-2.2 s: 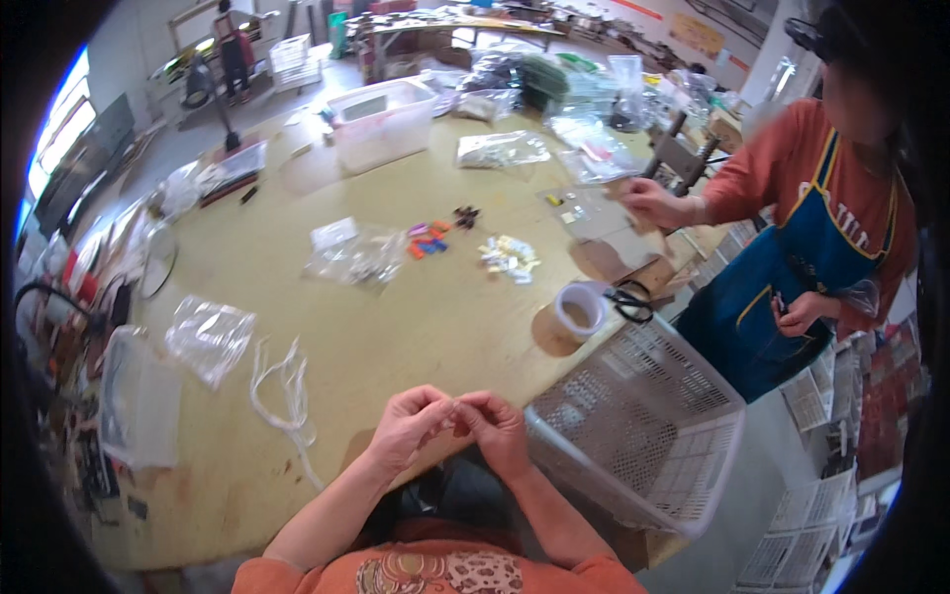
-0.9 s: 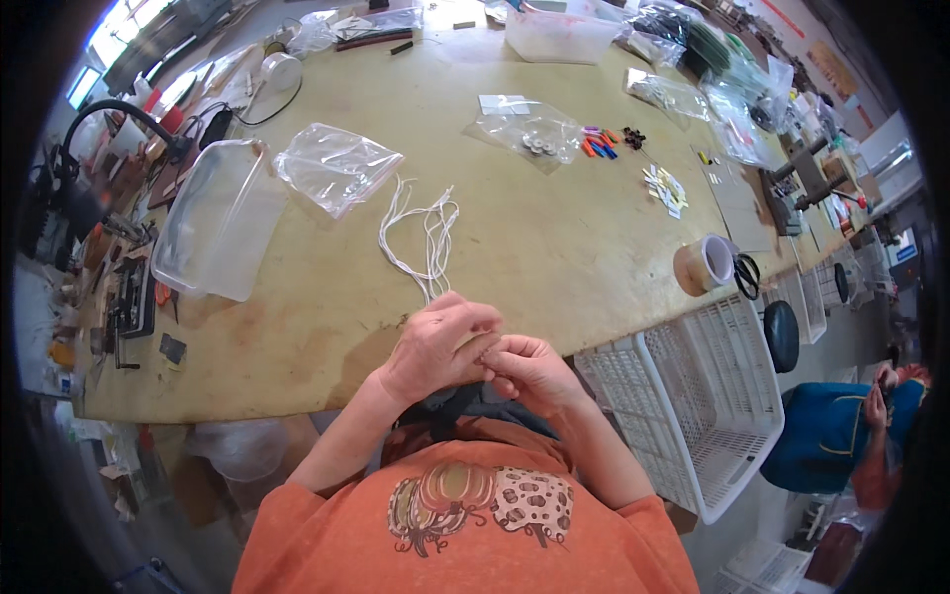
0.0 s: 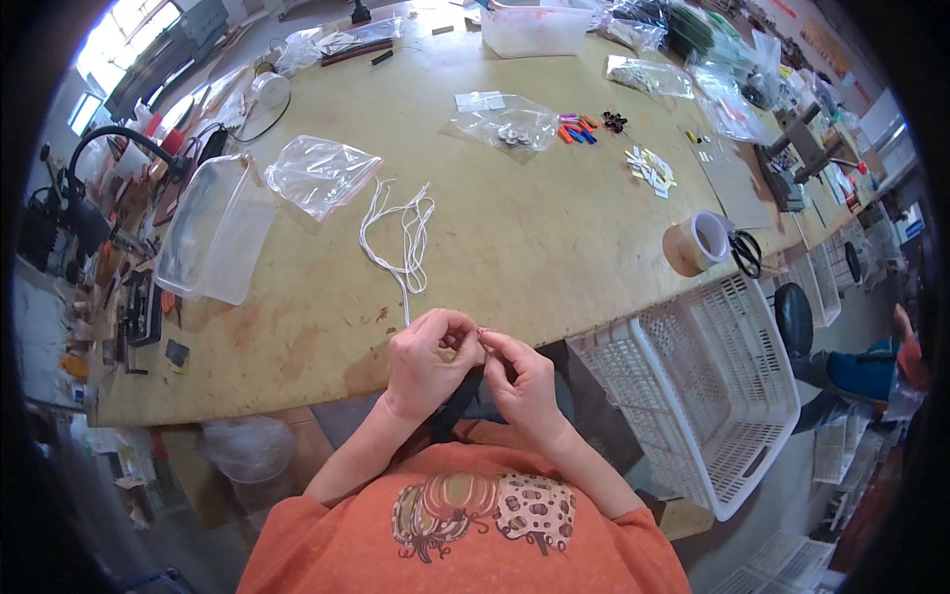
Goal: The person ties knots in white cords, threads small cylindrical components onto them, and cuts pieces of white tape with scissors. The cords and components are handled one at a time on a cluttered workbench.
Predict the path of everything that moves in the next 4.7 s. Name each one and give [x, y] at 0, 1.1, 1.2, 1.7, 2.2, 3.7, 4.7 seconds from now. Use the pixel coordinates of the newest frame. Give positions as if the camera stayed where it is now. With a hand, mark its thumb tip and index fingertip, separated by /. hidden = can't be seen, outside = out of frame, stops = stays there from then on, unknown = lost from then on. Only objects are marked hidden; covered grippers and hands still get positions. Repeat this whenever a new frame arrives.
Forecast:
thin red cord: [479, 333] [568, 233] stops
white cord: hidden hidden hidden hidden [434, 312] [400, 365] [469, 292]
white cord: hidden hidden hidden hidden [378, 311] [487, 271] [487, 271]
bunch of white cords: [395, 242] [402, 254] [399, 257] [336, 267] [329, 264] [303, 262] [303, 262]
left hand: [471, 332]/[466, 327] [403, 308]/[411, 298] [389, 320]/[399, 312] [363, 293]/[366, 286] [327, 302]/[334, 279] [389, 352]/[381, 349] [452, 291]/[466, 282]
right hand: [489, 355]/[484, 333] [458, 310]/[436, 285] [447, 307]/[426, 281] [467, 334]/[455, 311] [485, 332]/[488, 327] [419, 361]/[396, 329] [493, 265]/[475, 250]

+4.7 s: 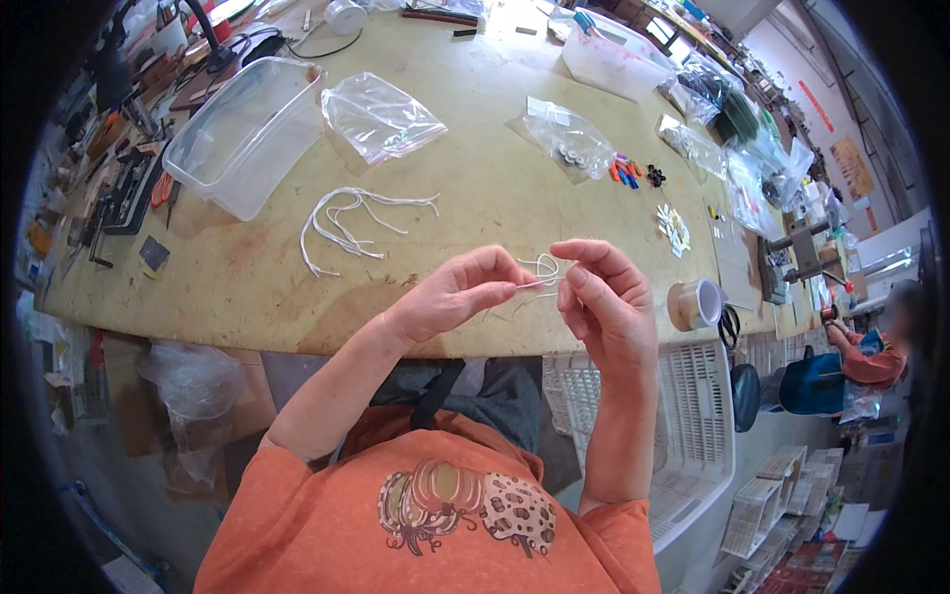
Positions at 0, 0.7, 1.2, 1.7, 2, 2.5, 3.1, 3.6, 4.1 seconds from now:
white cord: [534, 285] [528, 312] [510, 341] [522, 321] [508, 340] [494, 345] [501, 324] [511, 331] [615, 289]
white cord: [545, 269] [545, 269] [545, 269] [545, 269] [545, 269] [545, 269] [545, 269] [545, 269] [548, 289]
left hand: [512, 278]/[524, 275] [509, 292]/[514, 319] [496, 334]/[497, 337] [497, 341]/[519, 321] [489, 337]/[501, 319] [489, 320]/[499, 306] [486, 338]/[483, 331] [481, 311]/[479, 301] [491, 313]/[491, 304]
right hand: [577, 269]/[560, 249] [557, 320]/[556, 325] [508, 347]/[507, 335] [512, 333]/[504, 325] [507, 343]/[491, 344] [497, 348]/[483, 354] [493, 345]/[486, 328] [538, 349]/[526, 333] [524, 324]/[525, 309]

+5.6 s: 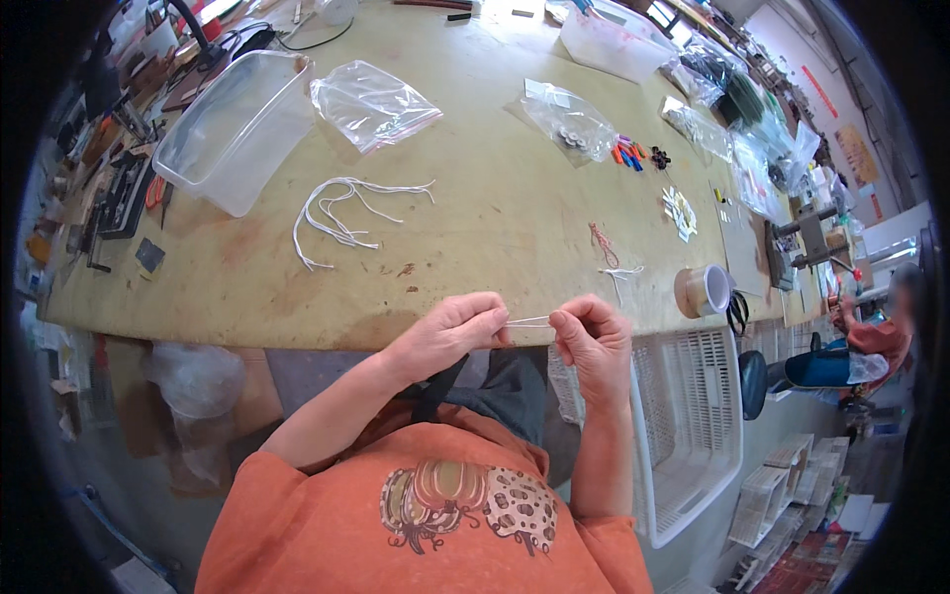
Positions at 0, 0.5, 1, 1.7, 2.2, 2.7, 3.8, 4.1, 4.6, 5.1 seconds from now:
white cord: [528, 321] [503, 339] [524, 315] [503, 333] [500, 325] [494, 323] [558, 279] stops
white cord: hidden hidden hidden hidden hidden hidden [379, 230] [379, 225] [425, 249] [503, 291]
white cord: hidden hidden hidden hidden hidden hidden [416, 312] [380, 297] [380, 261] [380, 261]
left hand: [503, 308]/[512, 333] [486, 328]/[490, 334] [490, 340]/[518, 315] [477, 323]/[484, 312] [480, 333]/[478, 328] [467, 319]/[461, 312] [376, 253]/[372, 247] [367, 232]/[359, 228] [201, 167]/[186, 154] [438, 275]/[437, 241]
right hand: [552, 316]/[554, 321] [509, 344]/[505, 339] [515, 322]/[511, 317] [500, 343]/[485, 348] [491, 343]/[487, 329] [488, 351]/[482, 334] [479, 326]/[475, 310] [424, 349]/[419, 300] [457, 341]/[469, 289] [541, 296]/[530, 308]

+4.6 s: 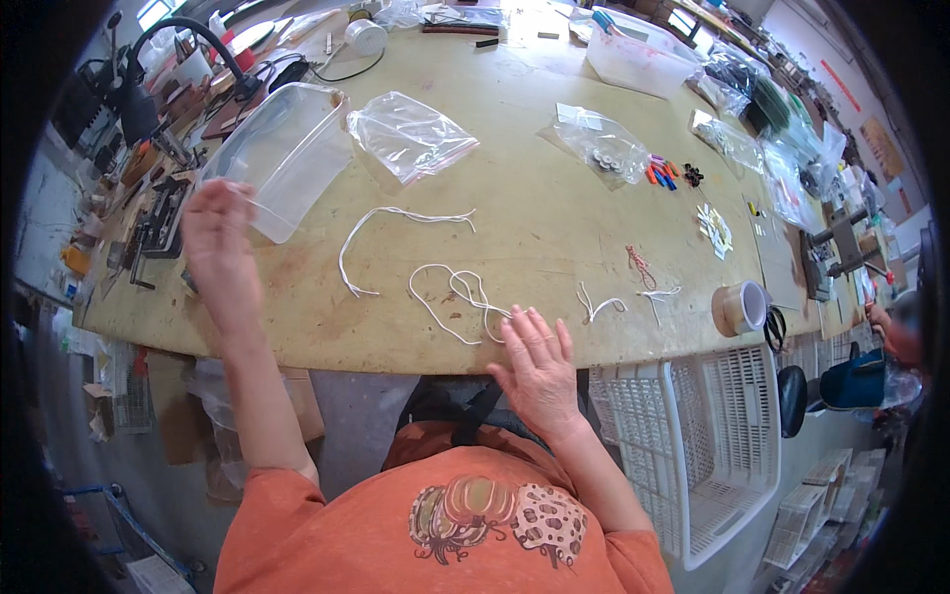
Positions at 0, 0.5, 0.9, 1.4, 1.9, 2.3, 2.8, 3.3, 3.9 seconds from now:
white cord: [471, 279] [540, 316] [585, 322] [568, 338] [526, 348] [538, 347] [536, 359] stops
left hand: [246, 200]/[231, 188] [479, 304]/[477, 271] [474, 291]/[477, 276] [552, 309]/[589, 353] [522, 357]/[522, 369] [518, 370]/[533, 349] [518, 367]/[534, 346] [518, 341]/[521, 330] [515, 364]/[512, 359]
right hand: [498, 365]/[509, 315] [576, 323]/[567, 334] [602, 321]/[589, 330] [574, 342]/[572, 343] [538, 375]/[540, 340] [543, 365]/[535, 357] [544, 360]/[534, 365] [525, 370]/[513, 375] [527, 368]/[523, 359]

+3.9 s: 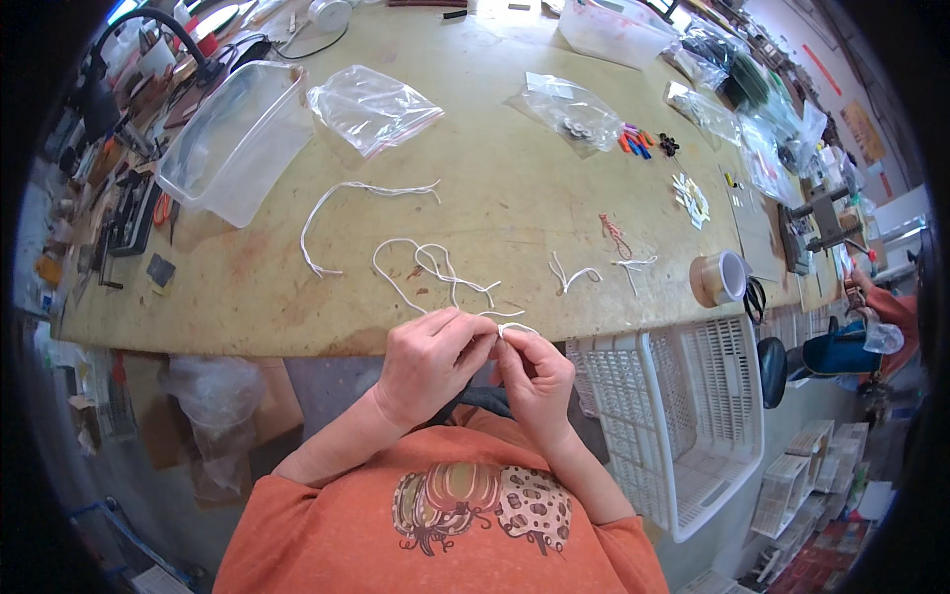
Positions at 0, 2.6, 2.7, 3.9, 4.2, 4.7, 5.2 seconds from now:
white cord: [503, 330] hidden hidden [565, 292] stops
white cord: [386, 261] [505, 268] [509, 268] [450, 329] [482, 342] [527, 320] [510, 338]
left hand: [486, 339]/[483, 334] [462, 296]/[465, 294] [464, 295]/[466, 294] [465, 335]/[465, 343] [473, 333]/[475, 342] [509, 343]/[535, 316] [491, 325]/[505, 300]
right hand: [500, 343]/[495, 334] [544, 246]/[541, 260] [556, 238]/[552, 253] [494, 350]/[499, 323] [507, 349]/[506, 346] [530, 331]/[523, 326] [512, 340]/[500, 343]

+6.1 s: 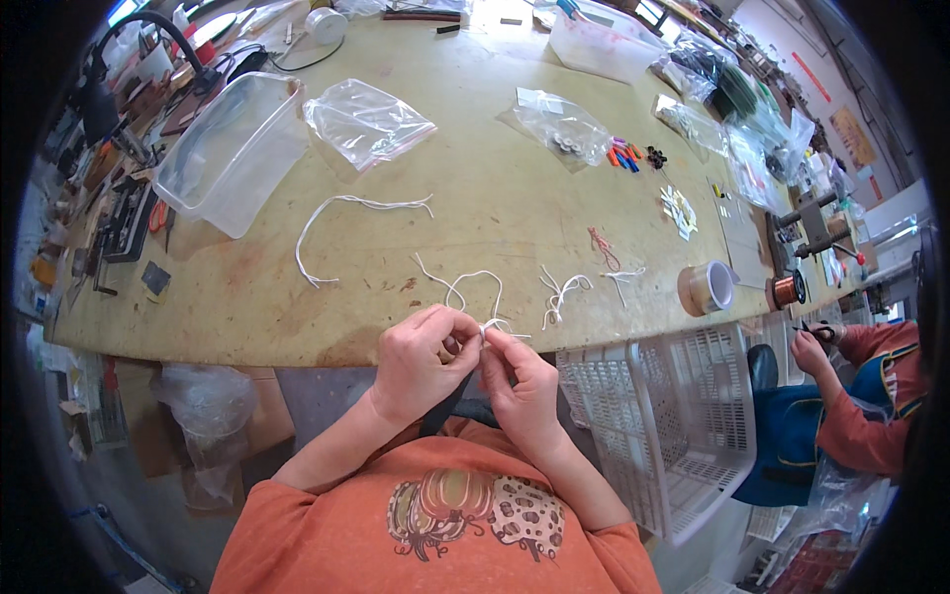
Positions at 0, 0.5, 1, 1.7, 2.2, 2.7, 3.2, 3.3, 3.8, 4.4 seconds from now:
white cord: [488, 327] [512, 332] [586, 280] stops
white cord: [462, 284] [462, 284] [471, 280] [512, 294] [516, 292] [500, 327] [473, 344] [473, 347] [516, 316] [483, 350]
left hand: [472, 337]/[468, 332] [439, 307]/[439, 303] [440, 294]/[433, 287] [477, 322]/[494, 296] [473, 290]/[488, 271] [468, 306]/[481, 332] [460, 342]/[458, 350] [461, 335]/[461, 346] [489, 340]/[508, 313] [478, 336]/[489, 316]
right hand: [485, 354]/[485, 331] [537, 334]/[530, 321] [496, 319]/[490, 290] [547, 279]/[537, 288] [551, 282]/[547, 295] [510, 303]/[511, 312] [478, 358]/[480, 341] [484, 355]/[484, 347] [511, 333]/[500, 324] [493, 353]/[480, 362]

